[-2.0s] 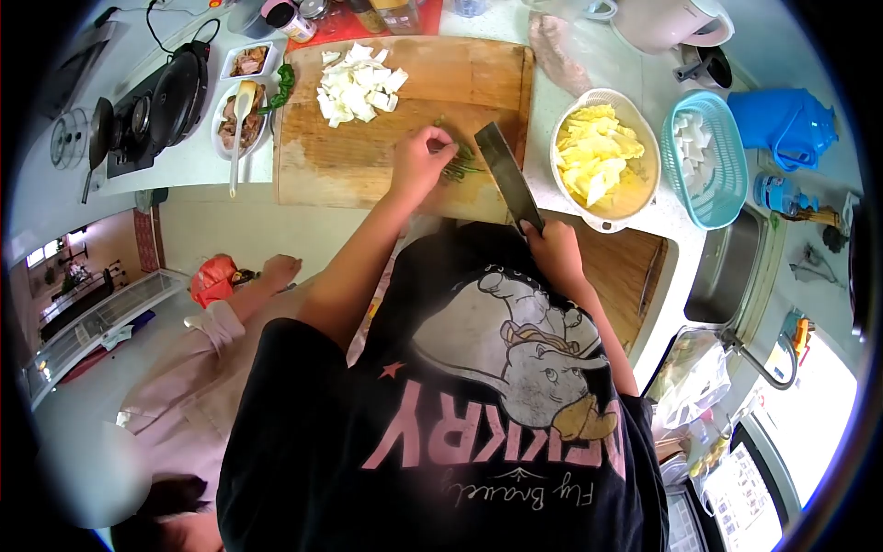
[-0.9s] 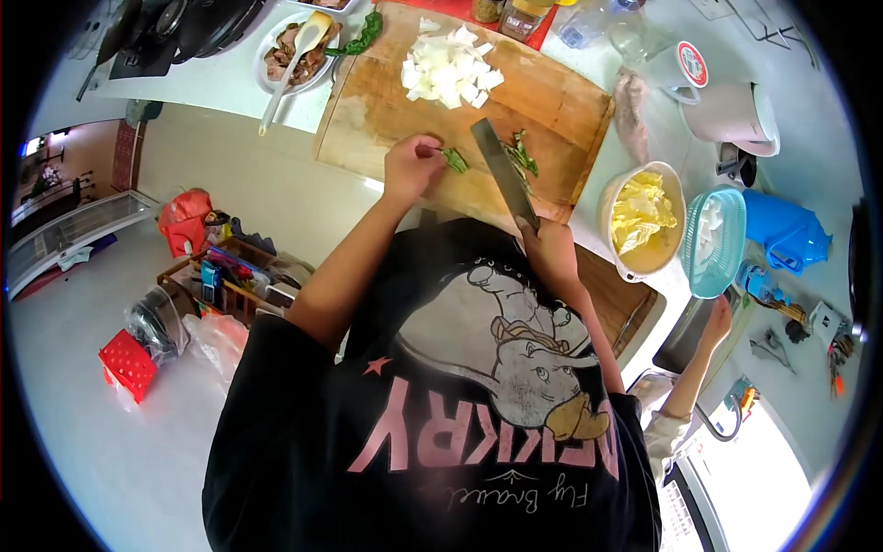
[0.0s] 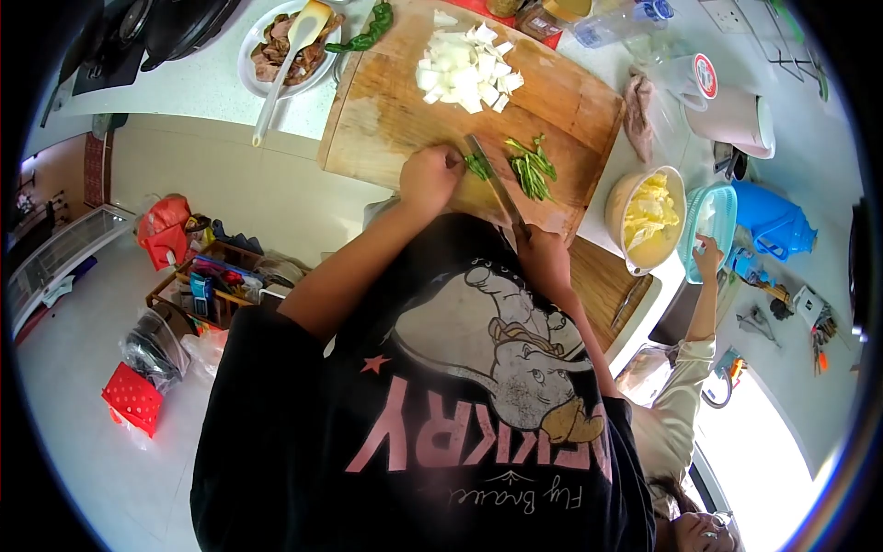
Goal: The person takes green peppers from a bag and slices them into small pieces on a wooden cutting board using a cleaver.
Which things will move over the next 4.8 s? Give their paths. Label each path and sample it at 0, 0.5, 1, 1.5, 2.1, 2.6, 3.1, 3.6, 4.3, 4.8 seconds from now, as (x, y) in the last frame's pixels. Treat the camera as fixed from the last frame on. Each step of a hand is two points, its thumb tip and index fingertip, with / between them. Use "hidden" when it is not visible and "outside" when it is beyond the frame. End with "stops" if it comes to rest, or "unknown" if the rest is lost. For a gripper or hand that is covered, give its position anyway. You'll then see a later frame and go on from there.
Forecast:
metal cleaver: (495, 185) (482, 155) (488, 176) (491, 186) (490, 161) (583, 201) (578, 204) (579, 204) (580, 205) (522, 202)
short green pepper piece: (476, 166) (476, 166) (476, 167) (475, 169) (476, 169) hidden hidden hidden (531, 171) (487, 182)
left hand: (463, 165)/(457, 161) (464, 163)/(458, 159) (464, 162)/(457, 165) (465, 163)/(456, 164) (466, 163)/(456, 162) (511, 175)/(508, 169) (531, 175)/(529, 167) (548, 178)/(554, 171) (521, 176)/(521, 185) (480, 192)/(480, 205)
right hand: (517, 227)/(524, 243) (504, 207)/(508, 215) (508, 224)/(518, 239) (506, 229)/(515, 243) (503, 212)/(507, 228) (575, 246)/(577, 262) (576, 251)/(575, 263) (576, 253)/(575, 264) (577, 253)/(577, 263) (548, 253)/(550, 259)

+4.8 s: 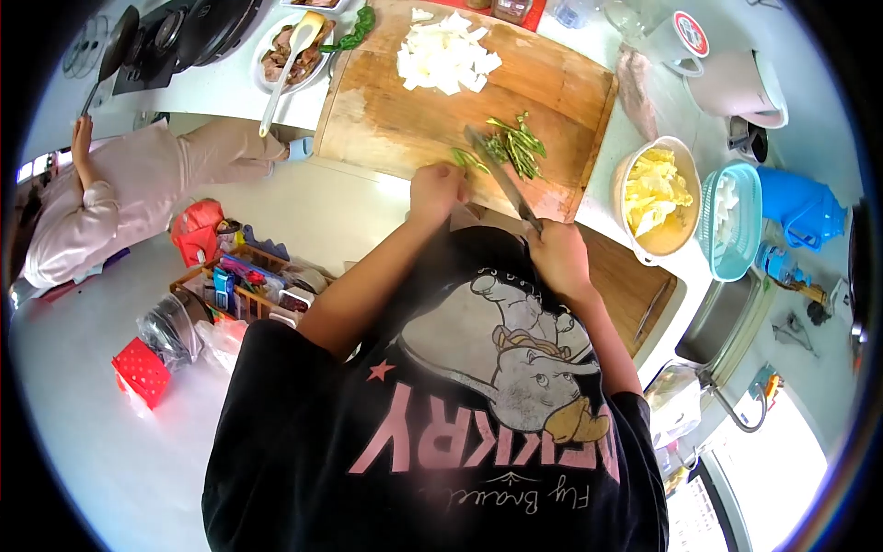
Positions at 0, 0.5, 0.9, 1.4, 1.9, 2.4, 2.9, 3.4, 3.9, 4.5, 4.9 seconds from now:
metal cleaver: (499, 174) (480, 173) (481, 171) (571, 173) (560, 180) (575, 185) (563, 175) (562, 185) (542, 171) (594, 96) (594, 131)
pile of green pepper strips: (517, 146) (517, 146) (517, 146) (517, 146) (516, 150) (518, 151) (516, 157) (519, 157) (522, 152) (571, 76) (557, 80)
short green pepper piece: (468, 160) (461, 163) (448, 162) hidden hidden hidden hidden hidden hidden hidden hidden
left hand: (460, 170)/(463, 185) (455, 173)/(461, 186) (446, 171)/(449, 185) (471, 151)/(470, 158) (498, 132)/(492, 127) (517, 122)/(523, 117) (499, 144)/(495, 138) (508, 155)/(509, 153) (519, 145)/(518, 137) (571, 70)/(568, 67) (509, 86)/(510, 83)
right hand: (530, 227)/(537, 238) (515, 220)/(524, 230) (515, 217)/(521, 224) (573, 224)/(582, 222) (569, 236)/(573, 249) (575, 237)/(578, 251) (579, 232)/(581, 242) (574, 242)/(576, 249) (553, 227)/(556, 244) (588, 160)/(591, 173) (590, 187)/(592, 196)

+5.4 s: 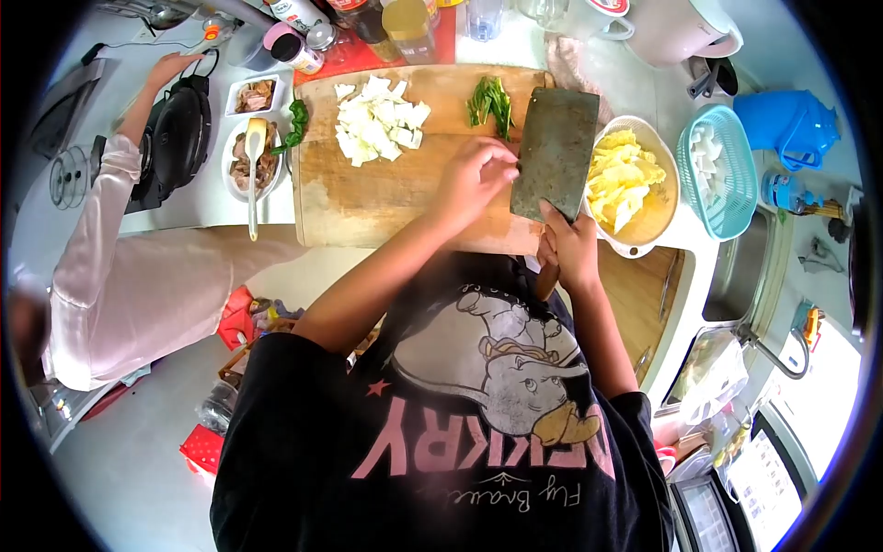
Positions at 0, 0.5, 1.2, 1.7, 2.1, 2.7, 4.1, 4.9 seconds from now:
metal cleaver: (555, 155) (570, 150) (516, 193) (420, 220) (413, 224) (403, 228) (415, 242) (475, 212)
long curved green pepper: (298, 124) (298, 124) (346, 185) (373, 209) (373, 211) (374, 212) (374, 216) (363, 203)
left hand: (513, 168)/(509, 158) (414, 129)/(409, 114) (358, 201)/(351, 185) (391, 233)/(389, 221) (390, 232)/(390, 220) (395, 234)/(395, 225) (398, 238)/(397, 231) (393, 218)/(388, 205)
right hand: (545, 204)/(548, 205) (561, 208)/(567, 211) (504, 253)/(508, 281) (441, 275)/(453, 274) (430, 275)/(440, 275) (431, 287)/(437, 286) (444, 302)/(449, 307) (464, 266)/(474, 272)

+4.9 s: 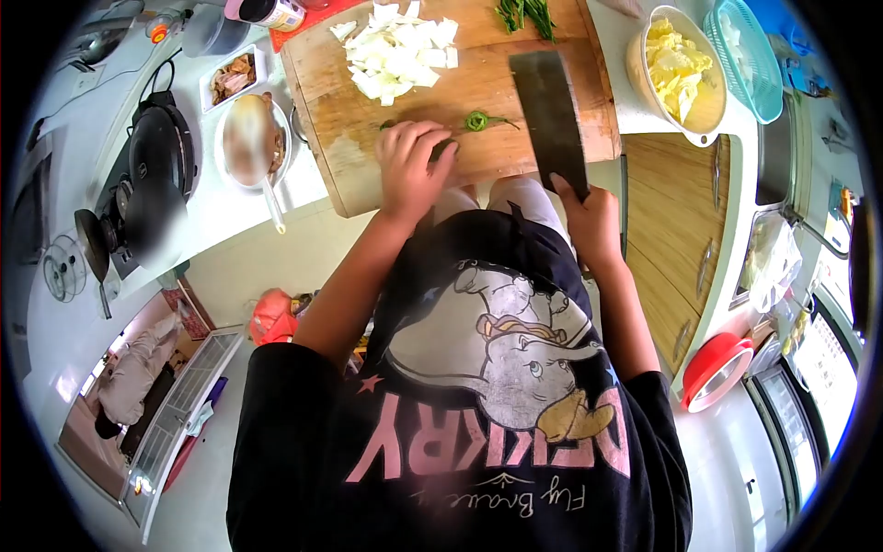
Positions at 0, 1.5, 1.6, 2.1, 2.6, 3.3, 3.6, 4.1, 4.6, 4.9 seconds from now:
metal cleaver: (549, 120) (589, 154) (584, 152) (524, 122) (521, 127) (514, 112) (517, 124) (505, 111) (520, 123) (525, 120)
long curved green pepper: (411, 142) (386, 151) stops
green pepper stem end: (476, 121) (499, 96) (492, 97) (486, 98) (485, 98) (483, 97) (483, 97) (472, 94) stops
left hand: (454, 149)/(447, 134) (494, 97)/(493, 88) (489, 94)/(486, 88) (476, 105)/(468, 106) (477, 101)/(468, 107) (476, 103)/(469, 107) (475, 106)/(469, 107) (471, 104)/(466, 104) (461, 103)/(456, 77) (469, 102)/(464, 88)
right hand: (556, 182)/(564, 188) (580, 210)/(585, 220) (582, 209)/(589, 218) (555, 174)/(563, 188) (554, 176)/(563, 189) (550, 161)/(561, 177) (556, 173)/(565, 187) (539, 154)/(556, 170) (545, 177)/(561, 190) (543, 175)/(560, 190)

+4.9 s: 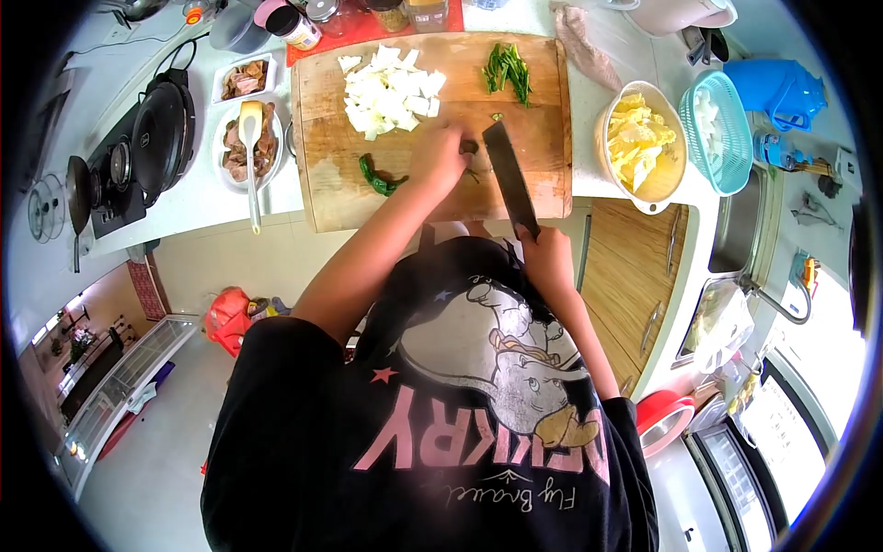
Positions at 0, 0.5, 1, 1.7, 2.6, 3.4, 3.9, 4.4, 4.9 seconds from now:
metal cleaver: (509, 177) (530, 192) (521, 200) (537, 221) (608, 258) (654, 405) (680, 359) (682, 279) (549, 222)
long curved green pepper: (377, 181) (377, 181) (377, 181) (377, 181) (377, 181) (377, 181) (377, 181) (377, 181) (290, 173)
green pepper stem end: (468, 146) (339, 149) hidden hidden hidden hidden hidden hidden hidden
left hand: (463, 152)/(462, 138) (356, 148)/(354, 143) (350, 147)/(347, 142) (374, 137)/(358, 136) (444, 158)/(446, 154) (708, 337)/(708, 327) (644, 242)/(639, 239) (503, 221)/(497, 223) (305, 186)/(297, 161)
right hand: (517, 227)/(530, 243) (532, 239)/(543, 249) (525, 247)/(535, 246) (525, 266)/(535, 264) (588, 303)/(578, 313) (638, 408)/(624, 413) (663, 376)/(648, 379) (660, 319)/(650, 329) (545, 285)/(548, 294)

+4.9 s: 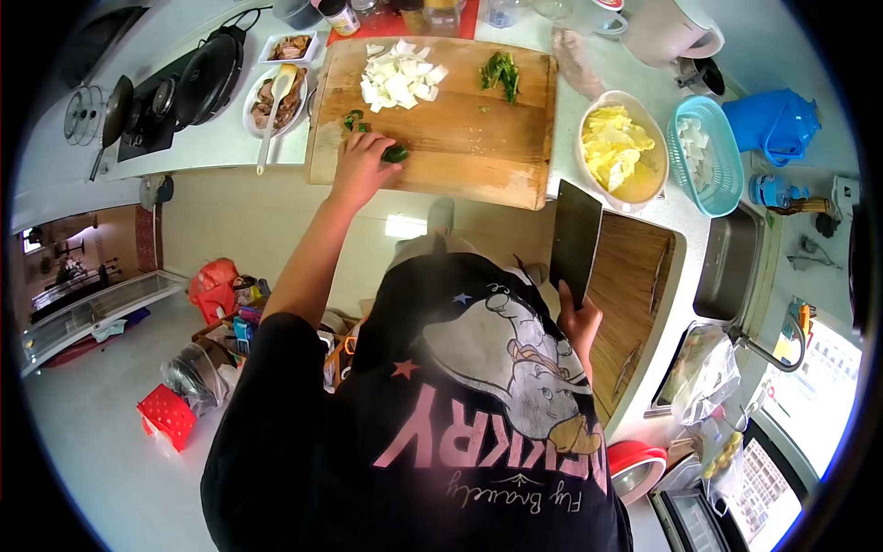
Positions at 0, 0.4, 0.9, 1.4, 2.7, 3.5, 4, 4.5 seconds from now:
metal cleaver: (575, 239) (516, 212) (486, 193) (458, 170) (488, 167) (450, 122) (429, 127) (427, 129)
long curved green pepper: (382, 150) (349, 107) (303, 96) (388, 143) (398, 162) (391, 147) stops
left hand: (390, 165)/(389, 143) (353, 162)/(350, 137) (318, 150)/(308, 131) (377, 138)/(386, 143) (390, 155)/(390, 133) (388, 147)/(389, 125) (389, 143)/(391, 120) (388, 139)/(392, 120)
right hand: (564, 287)/(564, 297) (499, 263)/(504, 275) (470, 245)/(478, 257) (450, 222)/(463, 243) (472, 218)/(477, 244) (440, 198)/(445, 208) (438, 200)/(442, 190) (437, 200)/(442, 193)

